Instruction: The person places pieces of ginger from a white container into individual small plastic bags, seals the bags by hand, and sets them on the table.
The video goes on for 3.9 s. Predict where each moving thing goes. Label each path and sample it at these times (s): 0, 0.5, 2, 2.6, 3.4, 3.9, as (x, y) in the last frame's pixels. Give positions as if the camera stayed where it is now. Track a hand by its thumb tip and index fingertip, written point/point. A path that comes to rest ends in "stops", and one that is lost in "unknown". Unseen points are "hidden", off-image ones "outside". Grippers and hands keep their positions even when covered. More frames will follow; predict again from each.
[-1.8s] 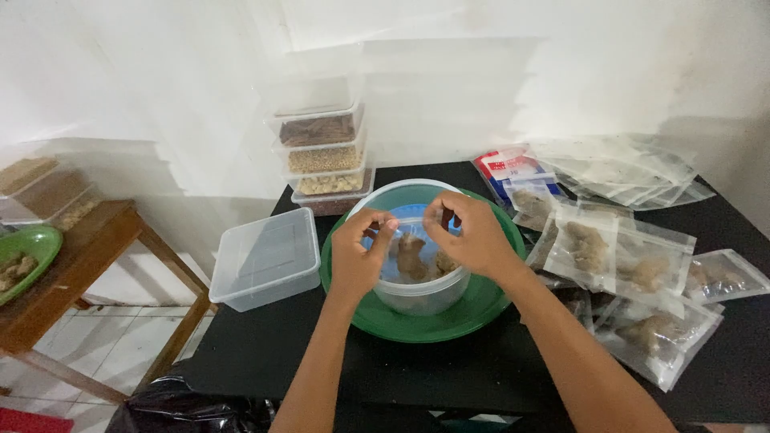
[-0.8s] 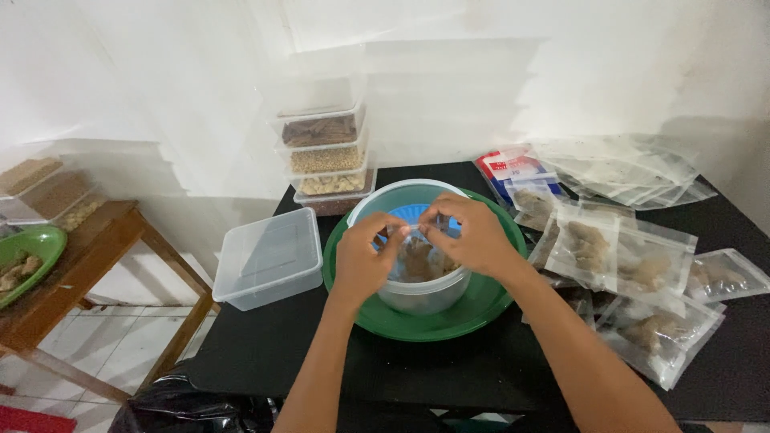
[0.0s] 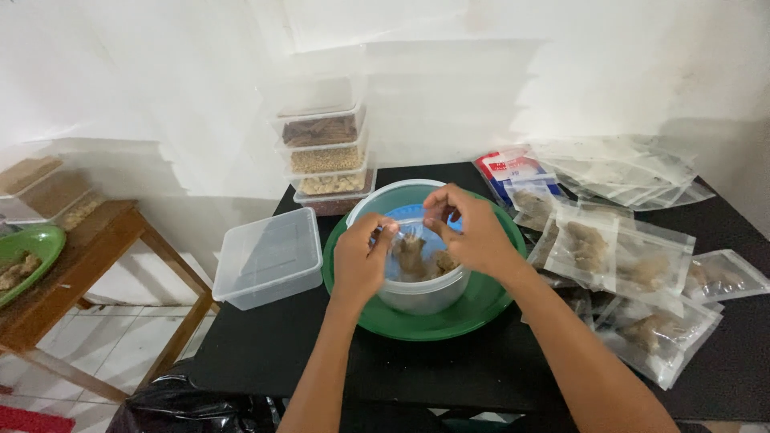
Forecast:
small clear zip bag with ginger: (410, 250) (416, 255) (501, 200) (580, 176) (587, 211) (587, 211)
left hand: (392, 224)/(396, 230) (402, 229)/(407, 239) (487, 150)/(481, 155) (581, 169)/(574, 113) (564, 161)/(557, 136) (539, 165)/(549, 132)
right hand: (430, 221)/(424, 212) (429, 228)/(426, 212) (503, 165)/(503, 154) (596, 140)/(596, 135) (606, 157)/(606, 156) (616, 149)/(616, 157)

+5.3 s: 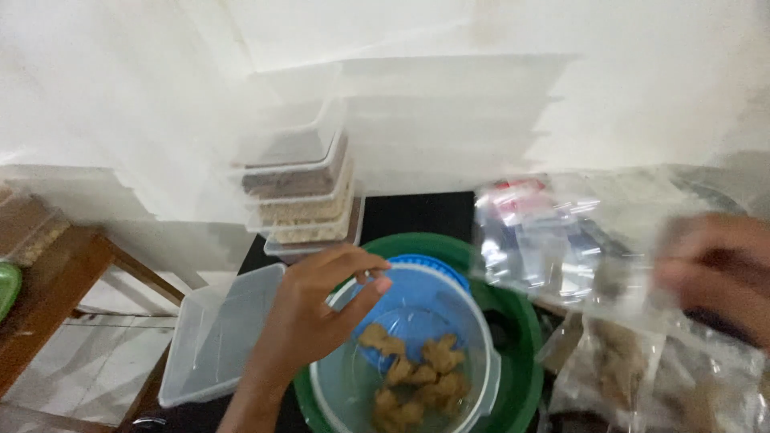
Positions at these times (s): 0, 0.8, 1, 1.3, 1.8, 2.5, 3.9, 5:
small clear zip bag: (539, 247) (389, 354) (392, 355) (393, 355) (384, 350) (391, 323) (372, 349) (380, 345)
left hand: (388, 282)/(394, 268) (421, 373)/(412, 299) (421, 374)/(414, 300) (421, 370)/(412, 297) (418, 374)/(406, 300) (378, 345)/(339, 285) (389, 358)/(383, 367) (388, 339)/(379, 352)
right hand: (624, 285)/(649, 319) (416, 314)/(414, 337) (417, 300)/(415, 334) (420, 303)/(412, 329) (419, 309)/(410, 330) (428, 303)/(414, 316) (379, 381)/(397, 392) (399, 356)/(422, 381)

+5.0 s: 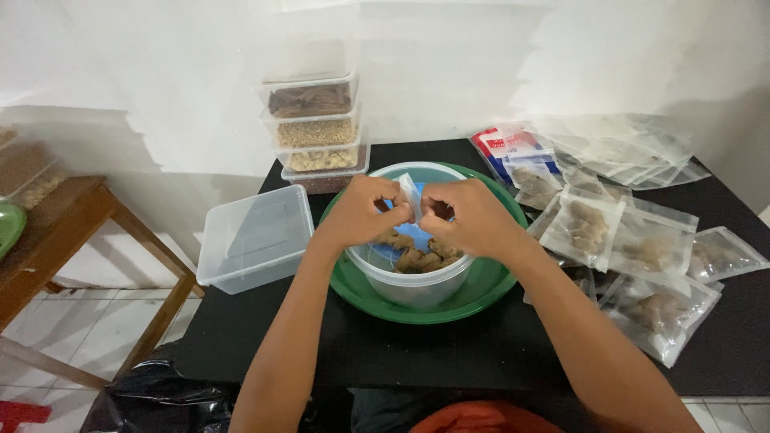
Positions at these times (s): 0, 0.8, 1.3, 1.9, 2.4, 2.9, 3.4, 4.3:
small clear zip bag: (404, 207) (395, 203) (381, 196) (390, 207) (399, 170) (416, 182) (421, 183) (395, 175)
left hand: (408, 210)/(401, 222) (394, 202)/(385, 229) (396, 213)/(384, 240) (399, 221)/(385, 242) (424, 197)/(429, 119) (409, 205)/(425, 145) (429, 215)/(434, 155) (418, 184)/(412, 137)
right hand: (423, 206)/(441, 225) (397, 225)/(412, 225) (404, 229)/(411, 226) (417, 217)/(421, 224) (408, 164)/(427, 170) (429, 174)/(418, 162) (429, 184)/(419, 164) (414, 154)/(418, 148)

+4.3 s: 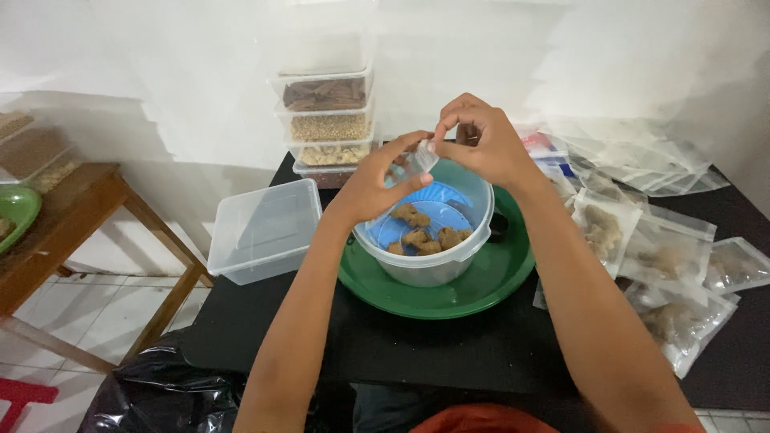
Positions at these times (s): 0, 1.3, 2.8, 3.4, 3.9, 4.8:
small clear zip bag: (411, 168) (414, 172) (397, 174) (401, 194) (405, 192) (408, 193)
knobby piece of ginger: (411, 216) (411, 216) (414, 198) (458, 124) (424, 149) (421, 156)
left hand: (436, 177)/(430, 131) (437, 180)/(432, 139) (413, 154)/(417, 137) (426, 186)/(415, 145) (431, 195)/(410, 147) (433, 196)/(413, 147)
right hand: (431, 148)/(436, 141) (422, 195)/(415, 186) (417, 209)/(419, 205) (450, 120)/(462, 102) (419, 141)/(425, 140) (434, 149)/(421, 134)

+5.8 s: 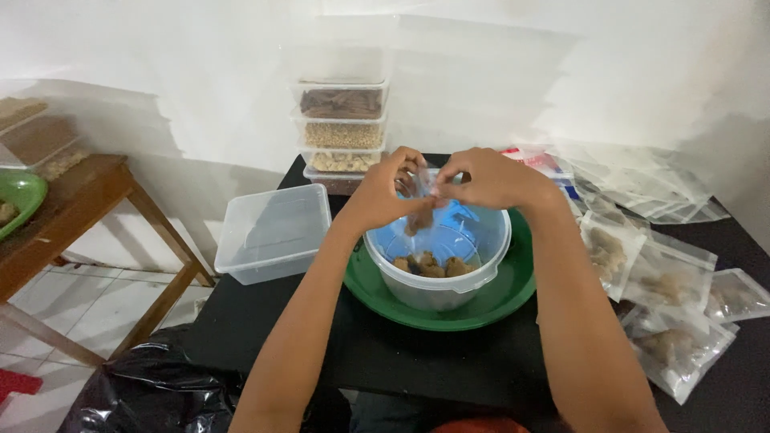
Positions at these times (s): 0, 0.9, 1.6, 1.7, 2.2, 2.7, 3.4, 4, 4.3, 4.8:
small clear zip bag: (419, 212) (431, 207) (435, 218) (438, 214) (438, 214) (429, 211) (445, 202) (578, 212) (607, 249) (634, 255)
knobby piece of ginger: (419, 216) (432, 214) (438, 220) (440, 215) (440, 217) (431, 213) (449, 203) (603, 204) (630, 246) (634, 254)
left hand: (440, 203)/(426, 165) (419, 179)/(422, 165) (425, 181)/(428, 179) (424, 179)/(427, 178) (421, 176)/(428, 177) (426, 180)/(426, 184) (434, 168)/(430, 180) (590, 229)/(562, 136) (564, 218)/(573, 177) (536, 192)/(536, 174)
right hand: (433, 187)/(440, 198) (448, 181)/(447, 166) (438, 187)/(438, 188) (441, 183)/(441, 184) (453, 182)/(459, 185) (438, 186)/(451, 188) (451, 174)/(468, 183) (640, 169)/(633, 170) (666, 218)/(661, 215) (637, 208)/(635, 216)

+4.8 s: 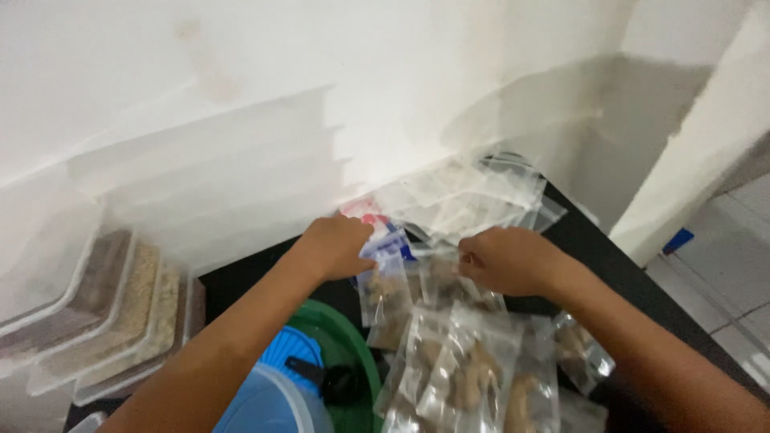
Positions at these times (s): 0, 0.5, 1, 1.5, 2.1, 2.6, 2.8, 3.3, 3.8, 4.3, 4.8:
small clear zip bag: hidden hidden (381, 226) (265, 310) outside outside outside outside outside outside outside
left hand: (373, 266)/(369, 236) (374, 261)/(381, 241) (360, 235)/(364, 237) (269, 368)/(298, 267) outside outside/(165, 419) outside/(179, 428) outside outside outside outside
right hand: (466, 271)/(472, 271) (410, 242)/(408, 236) (398, 230)/(392, 223) (330, 259)/(311, 251) outside (188, 430)/outside (219, 416)/(239, 429) (244, 401)/(248, 429) (234, 411)/outside (238, 418)/(232, 425) outside/(209, 432)

